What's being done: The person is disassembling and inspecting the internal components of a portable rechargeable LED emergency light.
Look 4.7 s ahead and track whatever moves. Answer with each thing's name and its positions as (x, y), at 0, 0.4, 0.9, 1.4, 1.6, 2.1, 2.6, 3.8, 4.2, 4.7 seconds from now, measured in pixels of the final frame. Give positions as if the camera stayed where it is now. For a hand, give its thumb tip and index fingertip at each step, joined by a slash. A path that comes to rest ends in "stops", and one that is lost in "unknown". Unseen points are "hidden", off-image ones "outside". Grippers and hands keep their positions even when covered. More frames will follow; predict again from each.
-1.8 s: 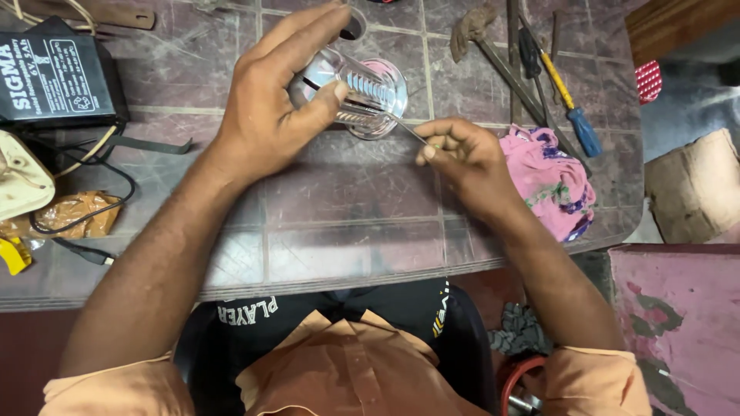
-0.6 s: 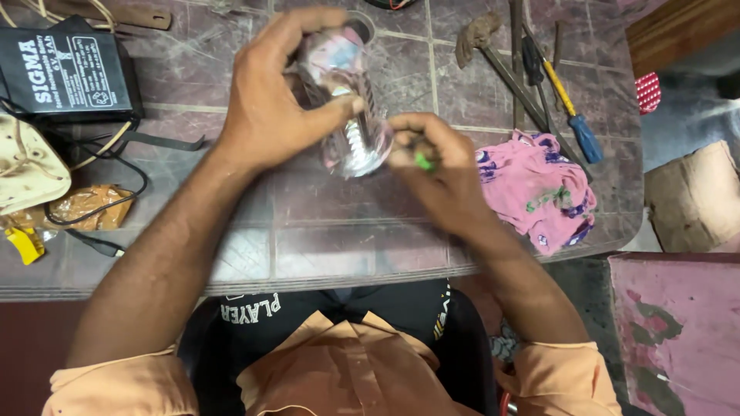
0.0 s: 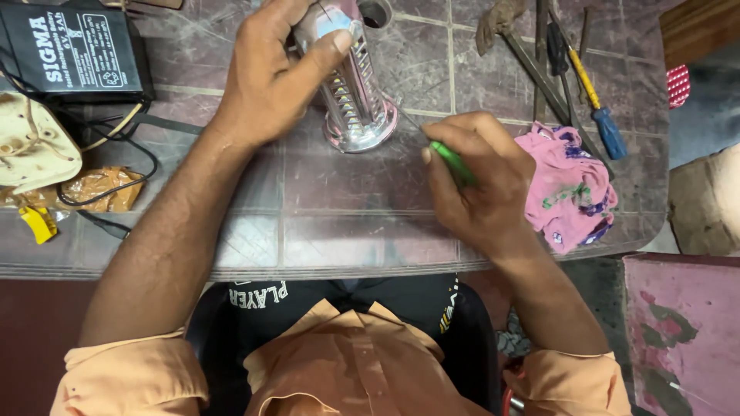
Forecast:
green-handled screwdriver: (439, 150) (442, 127) (437, 125) (441, 122) (444, 122) (460, 109) (469, 117) (461, 81) (460, 72) hidden
chrome reflector half shell: (340, 88) (343, 87) (345, 84) (348, 83) (349, 82) (361, 80) (378, 79) (366, 91) (382, 93) (376, 99)
chrome reflector half shell: (365, 79) (371, 87) (371, 74) (375, 76) (376, 75) (387, 75) (401, 82) (395, 82) (406, 90) (400, 106)
left hand: (341, 44)/(338, 27) (364, 77)/(345, 1) (370, 85)/outside (374, 83)/outside (376, 85)/outside (380, 85)/outside (390, 83)/outside (397, 106)/(401, 5) (396, 104)/(409, 22) (389, 92)/(391, 50)
right hand: (427, 147)/(428, 127) (438, 126)/(435, 106) (436, 128)/(428, 110) (443, 127)/(433, 108) (445, 122)/(437, 102) (460, 112)/(455, 97) (469, 124)/(463, 103) (477, 108)/(469, 91) (499, 94)/(487, 83) (454, 106)/(460, 91)

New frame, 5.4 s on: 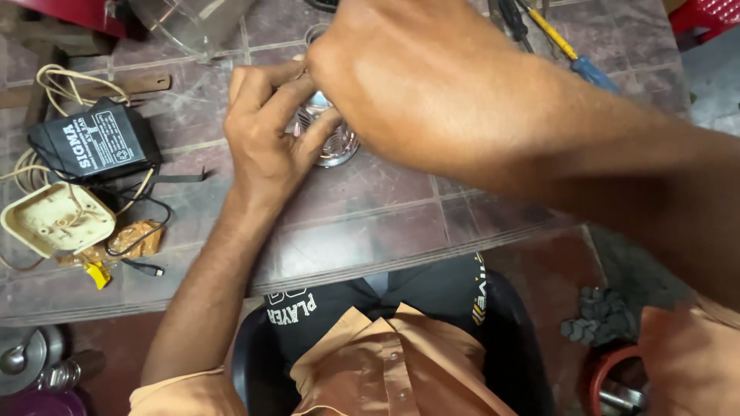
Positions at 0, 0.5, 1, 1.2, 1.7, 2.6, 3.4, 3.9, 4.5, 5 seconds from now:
green-handled screwdriver: hidden hidden (339, 88) (350, 88) (374, 88) (360, 149) (396, 160) (379, 170) (356, 159) (417, 179)
chrome reflector half shell: (317, 125) (313, 119) (305, 121) (313, 122) (311, 119) (299, 117) (293, 117) (295, 118) (294, 119) (303, 132)
chrome reflector half shell: (343, 136) (331, 111) (317, 112) (325, 116) (320, 112) (309, 114) (298, 116) (300, 118) (296, 120) (333, 113)
left hand: (336, 110)/(309, 79) (342, 114)/(313, 72) (341, 117)/(312, 72) (344, 119)/(322, 77) (312, 110)/(305, 70) (309, 106)/(296, 64) (311, 105)/(286, 65) (309, 106)/(286, 71) (312, 103)/(286, 74) (323, 132)/(291, 82)
right hand: (361, 92)/(356, 75) (403, 109)/(375, 82) (393, 108)/(377, 93) (376, 110)/(373, 102) (372, 108)/(354, 93) (379, 166)/(367, 152) (384, 163)/(378, 152) (376, 171)/(368, 159) (377, 178)/(362, 162) (407, 179)/(398, 161)

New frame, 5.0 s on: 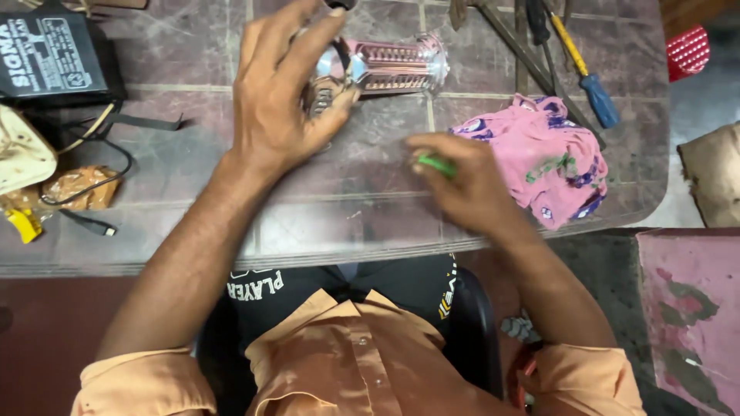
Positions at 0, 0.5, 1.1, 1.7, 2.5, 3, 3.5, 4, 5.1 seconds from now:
green-handled screwdriver: (430, 163) (435, 31) (463, 44) hidden hidden hidden (466, 51) (473, 50) (493, 43)
chrome reflector half shell: (326, 88) (321, 64) (269, 20) outside outside outside outside outside outside
chrome reflector half shell: (393, 67) (394, 63) (423, 27) (418, 55) stops
left hand: (345, 93)/(328, 25) (352, 103)/outside outside (349, 26)/outside (368, 33)/outside outside outside outside outside
right hand: (420, 160)/(414, 140) (410, 67)/(404, 15) (450, 3)/(441, 11) (369, 66)/outside (381, 48)/outside (405, 37)/outside outside outside outside

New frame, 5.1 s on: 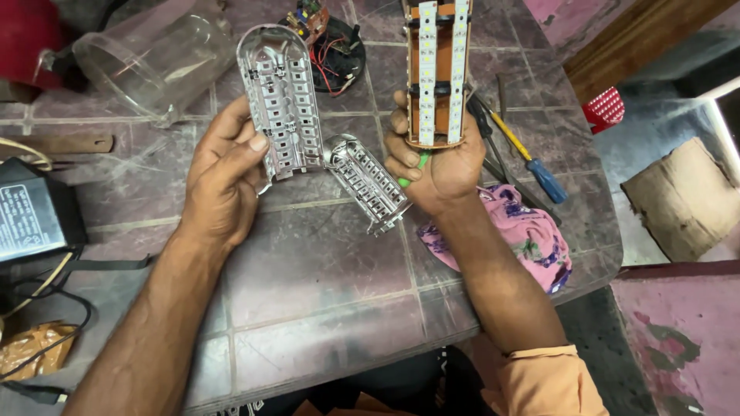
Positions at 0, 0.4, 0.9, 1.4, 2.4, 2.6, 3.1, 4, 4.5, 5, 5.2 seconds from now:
green-handled screwdriver: (421, 163) (416, 162) (410, 161) (420, 153) hidden hidden hidden hidden (385, 161) (384, 163) (390, 159)
chrome reflector half shell: (281, 106) (282, 109) (276, 110) (274, 129) (267, 128) (240, 130) (199, 161) (297, 137) (302, 154) (290, 140) (303, 139)
chrome reflector half shell: (368, 184) (368, 184) (368, 184) (368, 184) (368, 184) (368, 184) (368, 184) (352, 121) (316, 146) (300, 127) (315, 128)
LED strip core assembly: (438, 69) (429, 83) (406, 86) (354, 92) (344, 141) (334, 133) stops
left hand: (261, 139)/(268, 90) (263, 142)/(271, 93) (264, 150)/(270, 100) (276, 140)/(276, 125) (268, 141)/(272, 128) (254, 133)/(264, 125) (217, 142)/(246, 181) (285, 152)/(271, 134) (296, 159)/(286, 132) (281, 150)/(267, 121) (287, 148)/(273, 120)
right hand: (462, 102)/(400, 95) (460, 102)/(396, 99) (454, 98)/(389, 101) (416, 106)/(395, 109) (388, 143)/(403, 129) (371, 182)/(382, 161) (369, 185)/(385, 160) (372, 140)/(366, 130) (345, 158)/(345, 142) (344, 165)/(344, 140) (350, 154)/(354, 134)

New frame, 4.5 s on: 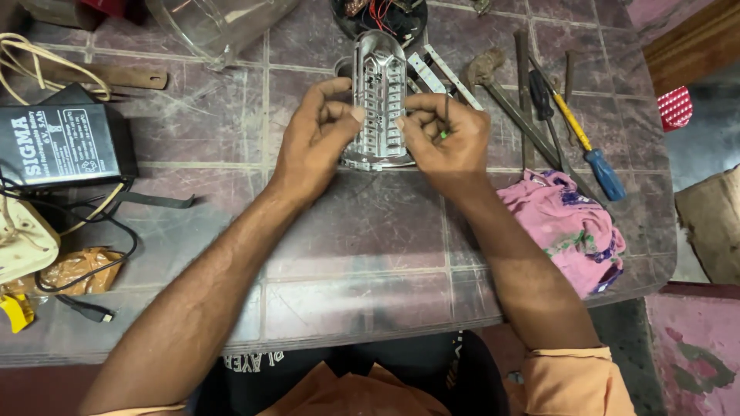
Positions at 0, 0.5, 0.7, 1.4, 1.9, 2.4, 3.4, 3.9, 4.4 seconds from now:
green-handled screwdriver: (444, 129) (441, 132) (449, 127) (490, 124) (450, 129) (451, 130) (466, 145) (432, 136) (444, 117)
chrome reflector half shell: (361, 110) (350, 93) (365, 93) (379, 80) (364, 81) (350, 70) (282, 60) stops
chrome reflector half shell: (382, 102) (366, 79) (382, 81) (481, 44) (390, 90) (384, 79) (299, 55) stops
LED strip core assembly: (439, 76) (439, 76) (439, 76) (439, 76) (439, 76) (439, 76) (417, 79) (360, 112) (364, 114)
left hand: (354, 114)/(345, 85) (340, 103)/(327, 72) (348, 100)/(334, 70) (355, 124)/(351, 80) (370, 132)/(358, 96) (352, 119)/(339, 112) (368, 126)/(355, 95) (380, 136)/(359, 79) (368, 140)/(359, 87)
right hand: (403, 121)/(406, 103) (399, 129)/(402, 102) (408, 117)/(415, 97) (494, 73)/(496, 77) (413, 113)/(422, 98) (405, 116)/(420, 92) (441, 112)/(431, 92) (395, 148)/(390, 119) (418, 127)/(418, 95)

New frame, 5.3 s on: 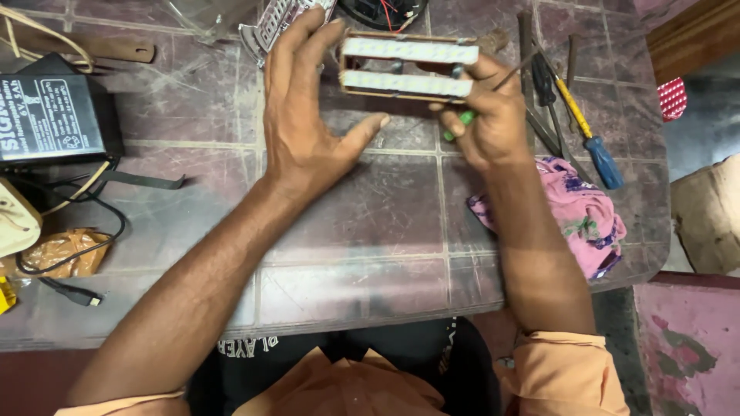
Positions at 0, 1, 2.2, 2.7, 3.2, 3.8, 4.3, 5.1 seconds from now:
green-handled screwdriver: (472, 113) (453, 118) (478, 99) (482, 100) (490, 101) (456, 130) (454, 135) (455, 119)
LED strip core assembly: (408, 69) (390, 84) (395, 63) (391, 65) (398, 67) (394, 68) (394, 70) (363, 90)
left hand: (382, 118)/(334, 30) (390, 124)/(372, 81) (359, 90)/(332, 26) (352, 82)/(325, 18) (351, 88)/(341, 42) (368, 105)/(368, 65) (365, 113)/(370, 74) (393, 122)/(377, 89)
right hand: (454, 78)/(443, 62) (441, 79)/(419, 60) (434, 85)/(449, 70) (436, 89)/(458, 41) (453, 85)/(470, 22) (391, 118)/(422, 65) (398, 120)/(422, 80) (420, 105)/(415, 56)

